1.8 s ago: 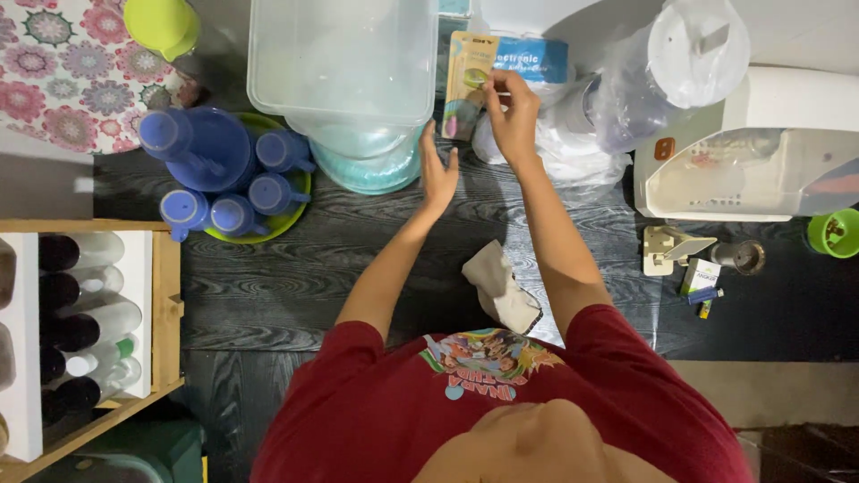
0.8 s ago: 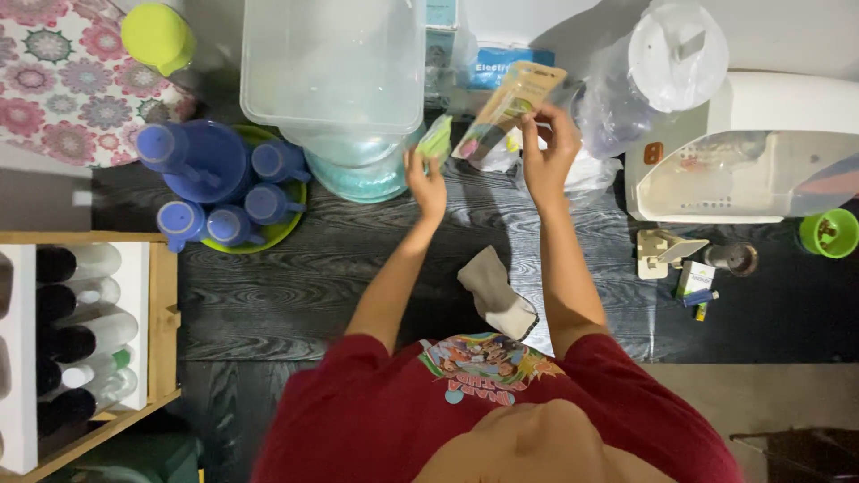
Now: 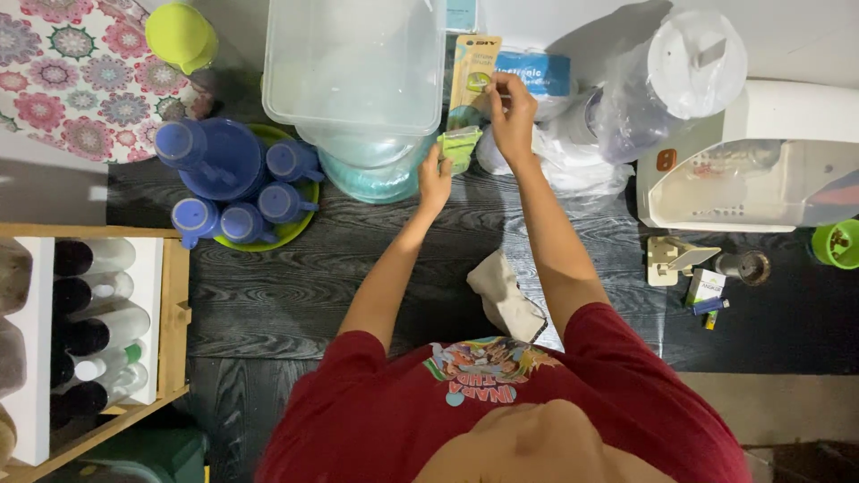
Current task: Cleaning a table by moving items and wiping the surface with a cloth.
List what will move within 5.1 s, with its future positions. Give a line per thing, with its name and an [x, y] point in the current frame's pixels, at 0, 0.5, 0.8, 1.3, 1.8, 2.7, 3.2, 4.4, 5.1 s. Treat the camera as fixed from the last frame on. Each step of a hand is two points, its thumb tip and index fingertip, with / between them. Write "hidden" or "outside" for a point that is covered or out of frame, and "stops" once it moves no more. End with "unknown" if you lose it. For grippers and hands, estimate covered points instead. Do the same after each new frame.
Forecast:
lime green packet: [459, 148] [465, 145] [470, 145] [473, 137] [470, 139] [489, 151] stops
white cleaning cloth: [506, 295] [506, 295] [506, 295] [506, 295] [506, 295] [516, 306] [622, 307] [835, 163] [849, 234]
left hand: [448, 159]/[447, 146] [455, 150]/[454, 136] [463, 152]/[454, 135] [466, 152]/[456, 126] [462, 151]/[448, 134] [478, 204]/[467, 187] [592, 160]/[572, 95] [662, 110]/[654, 19] [656, 109]/[647, 19]
right hand: [492, 84]/[489, 78] [506, 98]/[505, 80] [474, 182]/[474, 167] [459, 188]/[467, 157] [514, 156]/[526, 133] [500, 268]/[497, 239] [596, 254]/[602, 224] [728, 108]/[698, 81] [738, 162]/[691, 143]

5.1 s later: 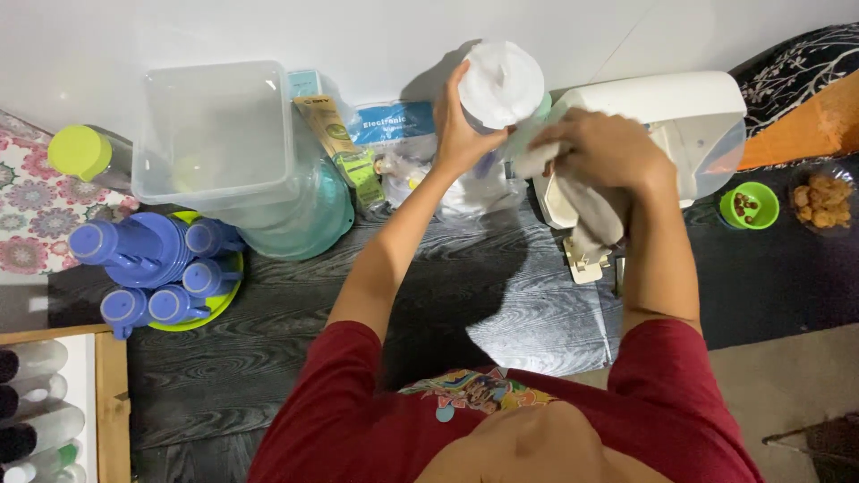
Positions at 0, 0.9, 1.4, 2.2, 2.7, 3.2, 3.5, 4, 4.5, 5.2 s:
white cleaning cloth: [574, 190] [548, 106] [542, 289] [366, 320] [509, 319] [436, 361] [489, 332] [517, 355] [561, 328] [588, 333]
cream folding phone stand: [584, 262] [584, 262] [584, 262] [584, 262] [584, 262] [584, 262] [584, 262] [584, 262] [584, 262] [613, 262]
left hand: [507, 130]/[466, 66] [505, 134]/[448, 77] [472, 194]/[420, 154] [377, 337]/[357, 315] [414, 344]/[407, 314] [420, 343]/[429, 322] [435, 352]/[437, 326] [448, 354]/[458, 330] [489, 336]/[493, 312] [584, 252]/[584, 235]
right hand: [562, 157]/[530, 150] [521, 83]/[509, 54] [522, 268]/[512, 247] [365, 333]/[359, 312] [501, 317]/[506, 298] [422, 372]/[424, 350] [476, 330]/[479, 311] [496, 358]/[501, 338] [536, 327]/[544, 306] [551, 333]/[547, 314]

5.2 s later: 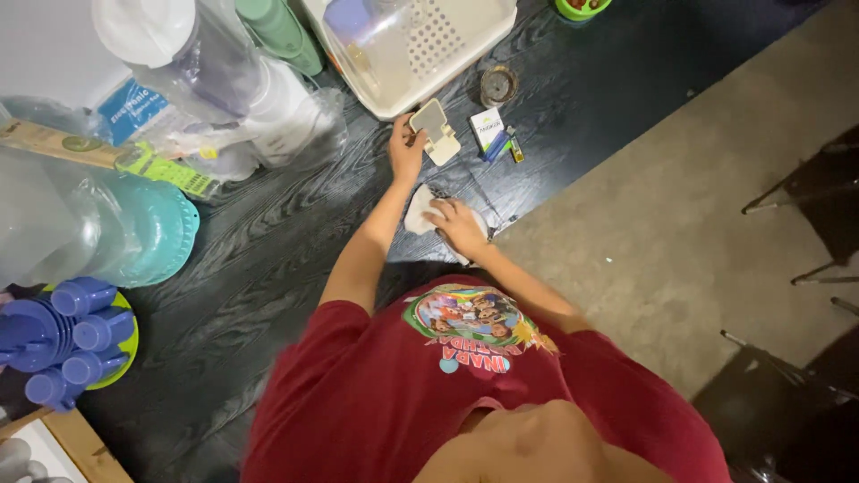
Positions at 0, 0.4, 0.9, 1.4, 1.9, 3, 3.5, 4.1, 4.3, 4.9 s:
cream folding phone stand: [435, 131] [432, 136] [422, 145] [391, 160] [379, 164] stops
cigarette pack with blue lighter: [490, 134] [495, 129] [495, 126] [455, 140] [427, 146] [426, 143] [425, 148] [425, 145] [423, 146] [395, 171]
green and yellow lighter: [515, 150] [515, 150] [515, 150] [515, 150] [515, 150] [438, 133] [428, 144] stops
round glass ashtray: [497, 86] [497, 86] [497, 86] [497, 86] [497, 86] [497, 86] [497, 86] [456, 123] [449, 125] [409, 148]
left hand: [426, 130]/[415, 112] [416, 136]/[409, 121] [404, 145]/[398, 132] [378, 161]/[370, 147] [365, 164]/[355, 150] [425, 179]/[410, 155] [438, 178]/[410, 147] [431, 173]/[408, 146] [431, 173]/[408, 147] [414, 211]/[407, 187]
right hand: [438, 228]/[421, 213] [487, 151]/[513, 129] [480, 144]/[501, 117] [454, 163]/[466, 122] [424, 168]/[431, 151] [436, 141]/[441, 126] [482, 125]/[514, 108] [447, 143]/[467, 112] [438, 147]/[457, 115] [424, 221]/[432, 189]

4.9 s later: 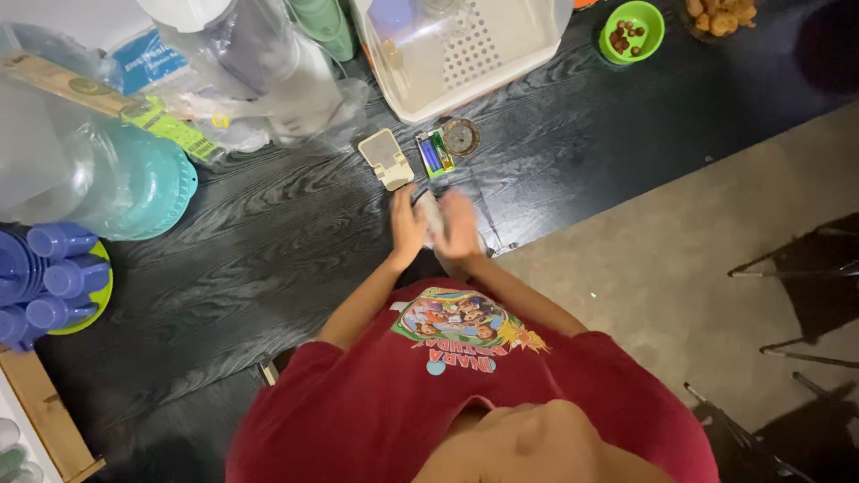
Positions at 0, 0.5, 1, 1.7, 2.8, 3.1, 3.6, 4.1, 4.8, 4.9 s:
white cleaning cloth: [435, 221] [524, 185] [448, 218] [512, 208] [512, 208] [512, 208] [448, 217] [549, 143] outside outside
cream folding phone stand: [385, 158] [385, 158] [385, 158] [359, 180] [315, 227] [309, 225] [286, 200] stops
cigarette pack with blue lighter: [435, 153] [435, 153] [435, 153] [435, 153] [344, 223] [325, 198] stops
green and yellow lighter: [442, 150] [442, 150] [442, 150] [442, 150] [348, 220] [336, 205] stops
round glass ashtray: [459, 137] [459, 137] [459, 137] [422, 169] [356, 214] stops
left hand: [418, 207]/[417, 182] [404, 230]/[403, 207] [398, 236]/[392, 215] [386, 174]/[342, 158] [328, 218]/[294, 208] [323, 227]/[278, 222] [419, 215]/[403, 199] [444, 203]/[435, 178] [386, 50]/[348, 22] [376, 21]/outside
right hand: [426, 219]/[441, 190] [524, 174]/[519, 159] [457, 205]/[447, 188] [431, 181]/[444, 140] [375, 220]/[381, 189] [457, 189]/[469, 160] [440, 219]/[443, 196] [525, 147]/[523, 127] [441, 17]/outside outside

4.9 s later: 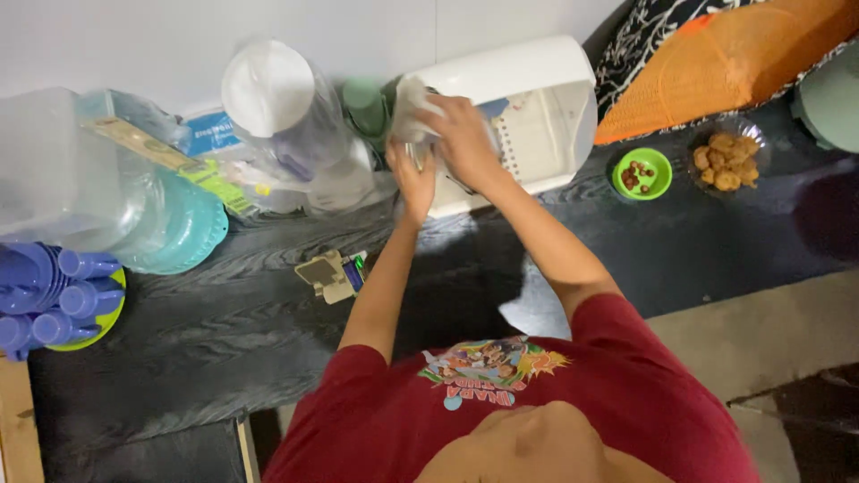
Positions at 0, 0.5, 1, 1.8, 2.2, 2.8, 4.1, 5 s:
white cleaning cloth: [421, 118] [470, 44] [549, 69] [519, 254] [434, 277] [529, 270] [492, 336] [596, 336]
left hand: [428, 150]/[404, 131] [426, 120]/[401, 83] [424, 116]/[399, 83] [406, 189]/[380, 167] [398, 257]/[377, 252] [448, 291]/[432, 267] [449, 338]/[456, 319] [498, 329]/[501, 301]
right hand: [436, 135]/[416, 117] [477, 54]/[465, 36] [566, 42]/[567, 29] [522, 252]/[519, 239] [414, 280]/[402, 264] [513, 261]/[509, 246] [483, 326]/[484, 305] [581, 329]/[588, 317]

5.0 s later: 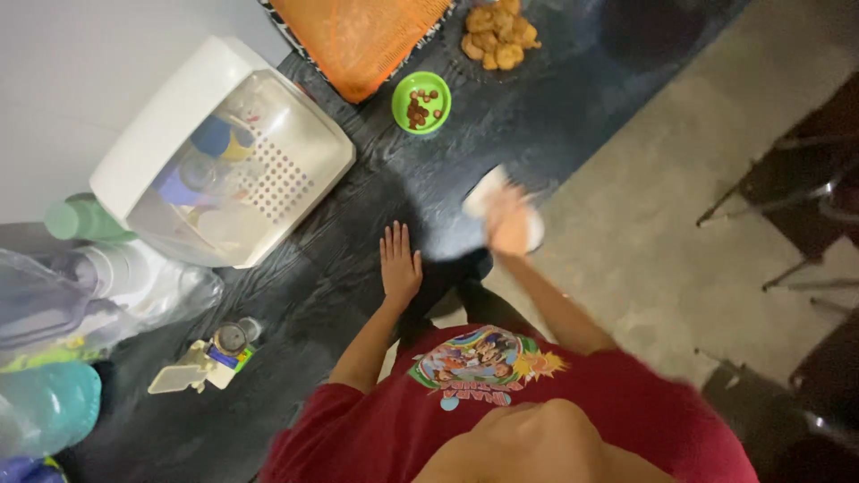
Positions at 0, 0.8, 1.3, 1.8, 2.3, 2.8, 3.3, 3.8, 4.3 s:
white cleaning cloth: [499, 207] [539, 149] [539, 149] [539, 149] [539, 149] [539, 149] [538, 149] [528, 142] [260, 61]
white dish box with clear lid: [224, 157] [224, 157] [216, 152] [244, 147] [305, 179] [364, 212] [359, 226] [343, 208] [343, 208]
left hand: [418, 252]/[405, 225] [373, 243]/[348, 237] [220, 236]/[240, 227] [251, 239]/[258, 230] [288, 270]/[292, 262] [332, 308]/[332, 296] [335, 309]/[335, 301] [285, 310]/[281, 299] [229, 189]/[226, 178]
right hand: [496, 206]/[497, 191] [484, 159]/[488, 135] [379, 118]/[382, 115] [393, 121]/[393, 116] [432, 163]/[432, 156] [473, 210]/[473, 203] [502, 162]/[511, 137] [534, 143]/[528, 123] [311, 58]/[255, 51]

